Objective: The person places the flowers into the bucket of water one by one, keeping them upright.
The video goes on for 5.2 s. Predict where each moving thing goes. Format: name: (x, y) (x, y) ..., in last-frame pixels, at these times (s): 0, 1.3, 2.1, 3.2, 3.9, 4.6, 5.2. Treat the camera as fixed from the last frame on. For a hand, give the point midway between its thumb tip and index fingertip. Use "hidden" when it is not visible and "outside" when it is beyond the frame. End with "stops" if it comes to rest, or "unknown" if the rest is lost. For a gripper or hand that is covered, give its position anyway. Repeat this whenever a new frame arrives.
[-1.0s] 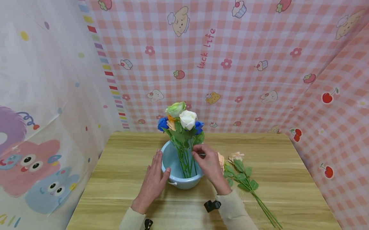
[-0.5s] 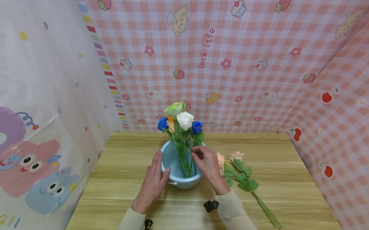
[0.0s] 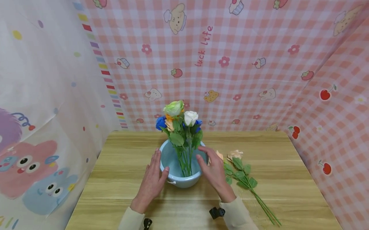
peach rose with drooping petal: (234, 174) (234, 174) (234, 174) (233, 174) (233, 174) (233, 173) (236, 167)
right hand: (196, 150) (249, 170) (252, 182) (249, 188) (250, 189) (252, 186) (253, 182)

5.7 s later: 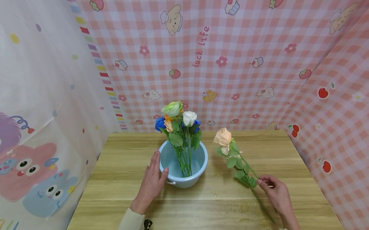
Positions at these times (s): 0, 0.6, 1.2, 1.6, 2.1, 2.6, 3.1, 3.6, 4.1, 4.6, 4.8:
peach rose with drooping petal: (238, 157) (247, 139) (245, 134) (236, 129) (221, 122) (213, 116) (202, 112) (194, 113) (185, 125) (182, 130) (179, 132)
right hand: (254, 176) (255, 167) (248, 162) (239, 157) (226, 151) (217, 145) (206, 141) (198, 140) (192, 148) (192, 152) (191, 154)

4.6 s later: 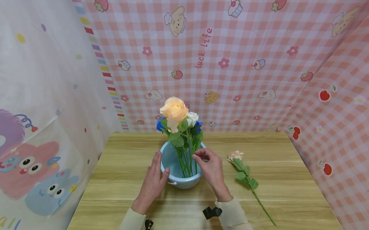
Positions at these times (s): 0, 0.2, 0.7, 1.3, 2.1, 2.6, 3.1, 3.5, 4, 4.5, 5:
peach rose with drooping petal: (184, 130) (181, 132) (179, 141) (163, 148) stops
right hand: (193, 153) (193, 155) (193, 155) (205, 157) (233, 163) (247, 166) (255, 171) (257, 175) (254, 181) (252, 184) (250, 187)

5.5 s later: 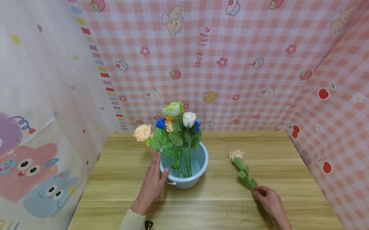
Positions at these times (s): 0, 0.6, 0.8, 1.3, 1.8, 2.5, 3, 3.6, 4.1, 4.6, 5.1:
pale peach rose: (245, 174) (246, 167) (246, 163) (249, 156) (248, 150) (244, 142) (237, 137) (228, 130) (219, 125) (209, 120) (195, 124)
right hand: (250, 187) (251, 182) (251, 179) (251, 175) (247, 170) (240, 163) (234, 159) (224, 153) (215, 150) (205, 146) (195, 147)

